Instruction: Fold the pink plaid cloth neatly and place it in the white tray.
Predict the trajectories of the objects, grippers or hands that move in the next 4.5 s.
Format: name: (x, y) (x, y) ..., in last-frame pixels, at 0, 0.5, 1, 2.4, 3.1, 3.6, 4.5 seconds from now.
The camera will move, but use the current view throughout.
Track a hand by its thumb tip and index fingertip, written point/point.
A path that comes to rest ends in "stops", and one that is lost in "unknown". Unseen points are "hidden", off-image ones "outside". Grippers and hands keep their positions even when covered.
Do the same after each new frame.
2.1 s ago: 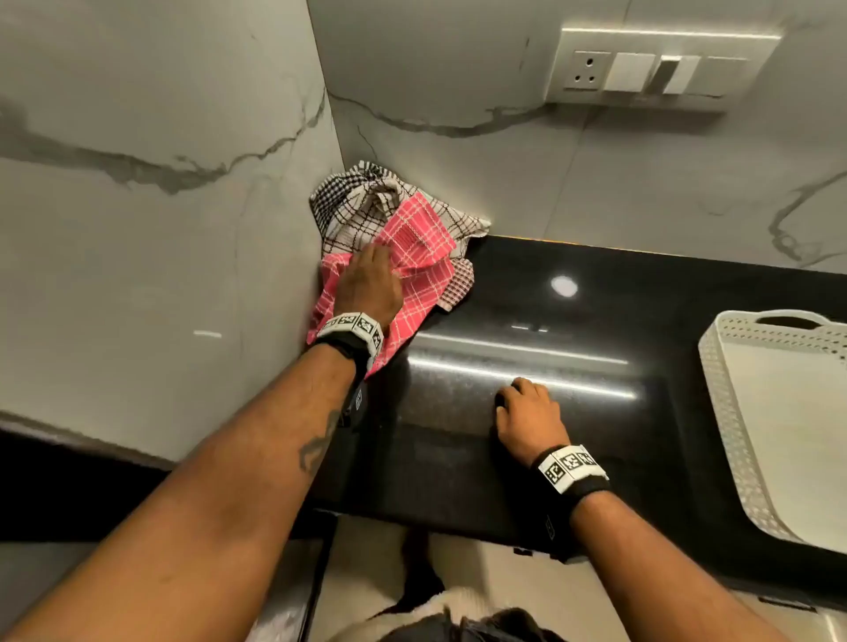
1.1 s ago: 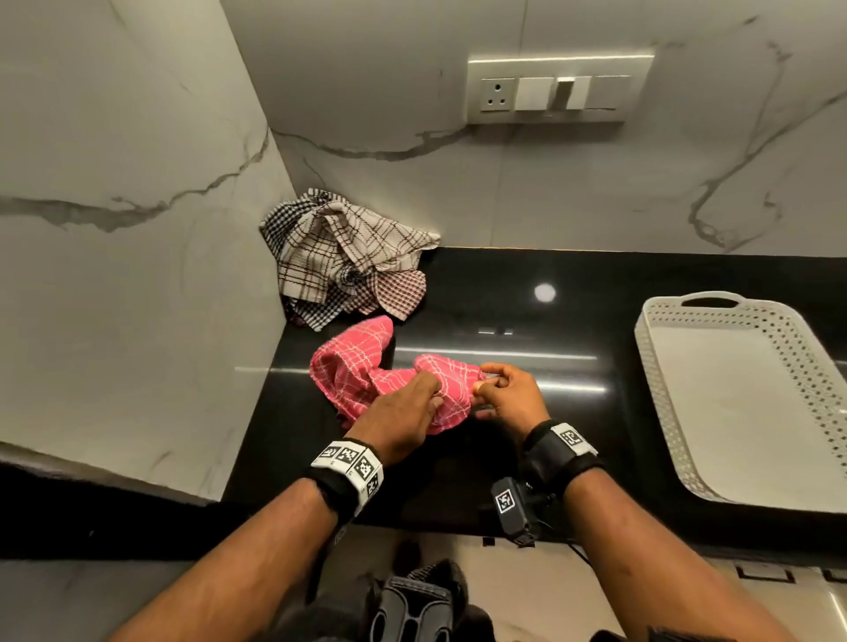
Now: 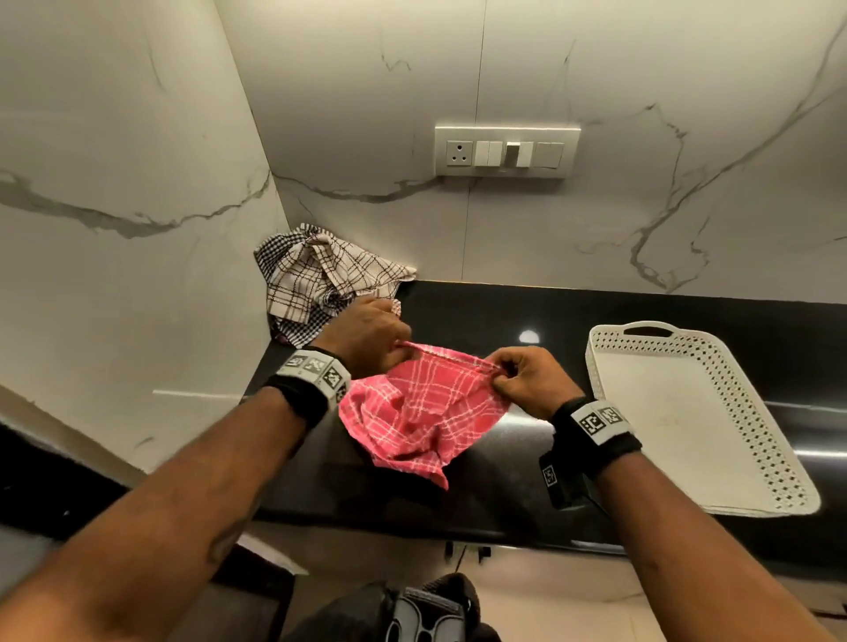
pink plaid cloth: (423, 408) (400, 341) (403, 217) (419, 417) stops
left hand: (409, 352)/(393, 351) (323, 250)/(319, 250) (186, 85)/(193, 81) (313, 358)/(316, 360) (343, 357)/(339, 345) (353, 397)/(339, 367) (353, 421)/(347, 386)
right hand: (494, 379)/(481, 374) (525, 298)/(523, 306) (607, 130)/(598, 108) (535, 371)/(528, 371) (499, 362)/(501, 348) (488, 394)/(514, 368) (439, 427)/(459, 395)

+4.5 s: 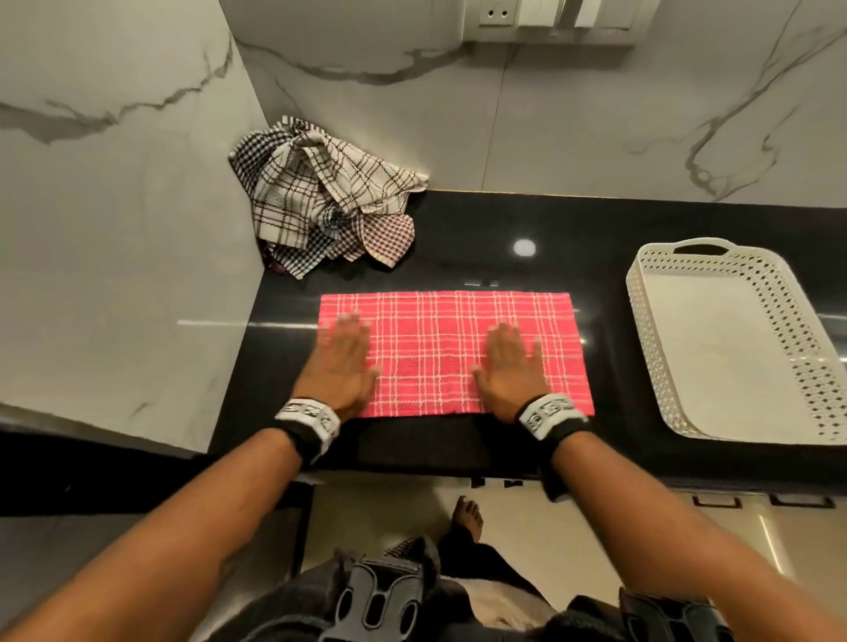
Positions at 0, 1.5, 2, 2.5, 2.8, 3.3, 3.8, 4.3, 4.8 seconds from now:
pink plaid cloth: (447, 352) (475, 320) (478, 321) (487, 369) (493, 388) (487, 390) (477, 367) stops
left hand: (377, 365)/(365, 324) (439, 431)/(444, 416) (433, 471)/(427, 427) (419, 488)/(426, 482) (411, 498)/(431, 485) (417, 345)/(430, 326) (422, 304)/(428, 297) (448, 320)/(462, 295) (459, 356)/(460, 320)
right hand: (473, 367)/(492, 329) (447, 287)/(460, 261) (516, 435)/(530, 421) (560, 497)/(553, 490) (574, 510)/(562, 504) (567, 350)/(560, 342) (537, 310)/(530, 311) (511, 321)/(511, 304) (505, 362)/(513, 321)

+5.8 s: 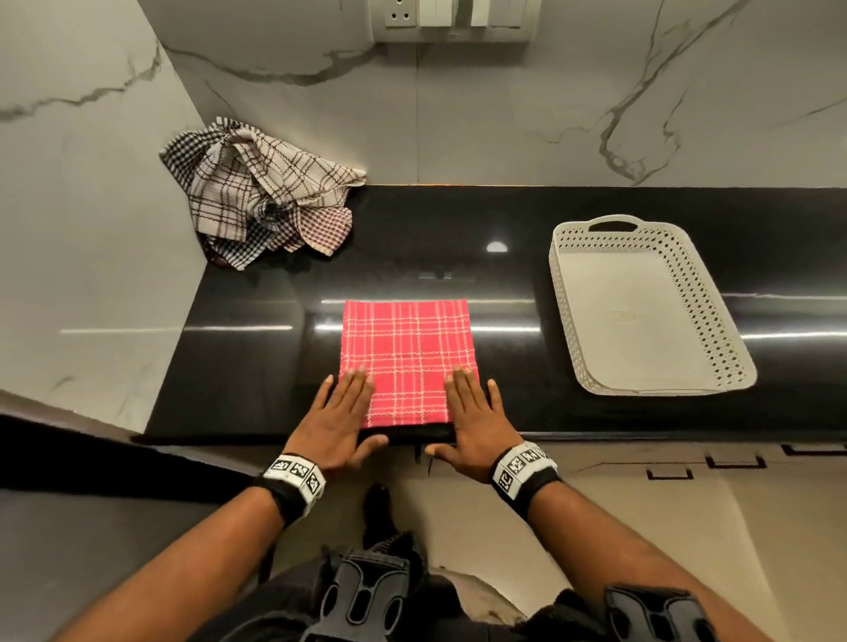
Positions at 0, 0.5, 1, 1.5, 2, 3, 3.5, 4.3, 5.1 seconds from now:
pink plaid cloth: (409, 360) (405, 392) (398, 372) (399, 363) (399, 359) (393, 360) (412, 375) (406, 369) (409, 359)
left hand: (378, 437)/(368, 381) (348, 461)/(361, 431) (338, 362)/(330, 371) (346, 339)/(331, 351) (349, 339)/(327, 340) (401, 415)/(408, 393) (373, 455)/(398, 390) (381, 371)/(377, 374) (384, 338)/(365, 353)
right hand: (430, 445)/(449, 378) (484, 460)/(463, 426) (459, 354)/(461, 370) (461, 365)/(465, 359) (462, 361)/(474, 344) (433, 392)/(444, 348) (445, 452)/(425, 386) (429, 371)/(435, 379) (437, 339)/(443, 358)

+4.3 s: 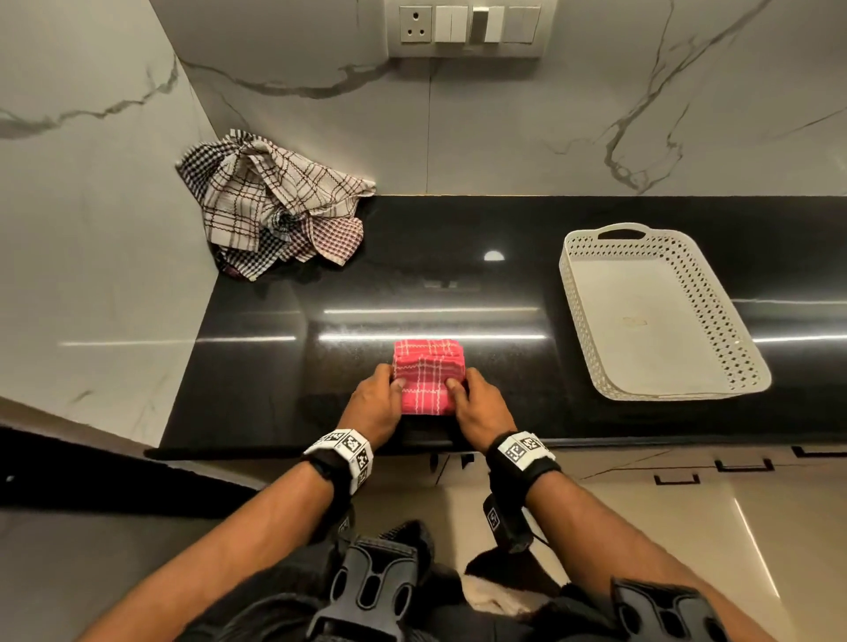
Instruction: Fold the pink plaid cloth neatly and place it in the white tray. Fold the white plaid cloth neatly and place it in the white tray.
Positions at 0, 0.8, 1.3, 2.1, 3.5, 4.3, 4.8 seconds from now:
pink plaid cloth: (427, 377) (428, 368) (427, 366) (438, 381) (636, 358) (622, 350) (622, 350)
left hand: (401, 379)/(396, 383) (402, 347)/(383, 362) (421, 381)/(422, 343) (444, 371)/(431, 370) (623, 330)/(621, 319) (334, 284)/(331, 264) (267, 212)/(283, 185)
right hand: (449, 379)/(454, 387) (455, 347)/(460, 366) (426, 382)/(437, 342) (460, 382)/(465, 375) (668, 365)/(676, 367) (394, 334)/(402, 311) (365, 345)/(374, 308)

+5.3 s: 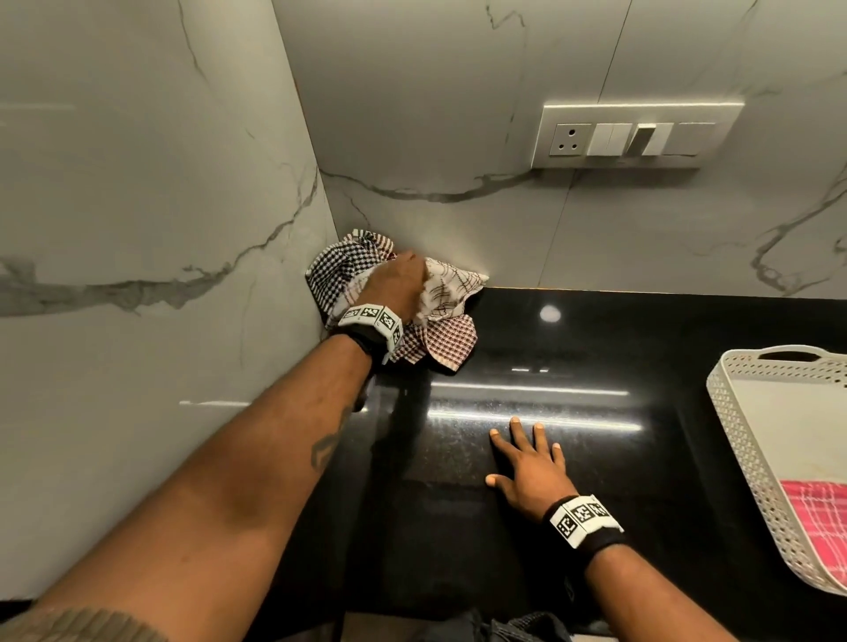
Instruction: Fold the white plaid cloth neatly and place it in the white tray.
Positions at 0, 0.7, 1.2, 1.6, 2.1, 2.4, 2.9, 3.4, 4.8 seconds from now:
white plaid cloth: (426, 287) (496, 418) (498, 438) (494, 455) (522, 440) (525, 419) (578, 425) (558, 459) (533, 456)
left hand: (418, 291)/(423, 276) (495, 404)/(498, 400) (516, 447)/(507, 420) (496, 412)/(498, 413) (549, 418)/(544, 398) (558, 380)/(564, 372) (654, 421)/(657, 420) (479, 456)/(452, 478) (404, 615)/(405, 609)
right hand: (489, 475)/(493, 426) (594, 443)/(590, 449) (573, 439)/(566, 431) (552, 442)/(545, 428) (575, 431)/(540, 385) (626, 396)/(623, 393) (759, 445)/(771, 458) outside (773, 600)/(766, 597)

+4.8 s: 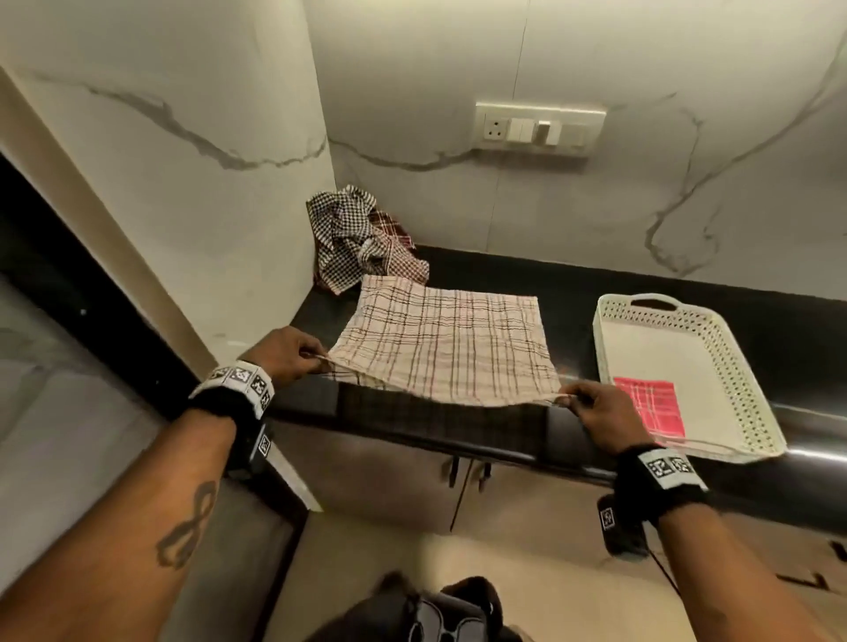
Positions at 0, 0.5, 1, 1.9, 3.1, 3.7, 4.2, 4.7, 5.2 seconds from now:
white plaid cloth: (447, 347) (434, 390) (435, 376) (434, 368) (432, 362) (433, 368) (439, 363) (460, 341) (465, 345)
left hand: (324, 373)/(325, 369) (317, 372)/(317, 381) (353, 318)/(353, 321) (422, 346)/(433, 329) (399, 369)/(398, 341) (363, 379)/(358, 360) (366, 376)/(365, 373) (409, 401)/(417, 389) (403, 442)/(407, 417)
right hand: (561, 403)/(556, 401) (563, 397)/(564, 401) (537, 336)/(535, 337) (433, 353)/(440, 330) (443, 382)/(460, 357) (503, 404)/(526, 389) (465, 342)/(483, 339) (471, 339)/(482, 320) (493, 478)/(492, 436)

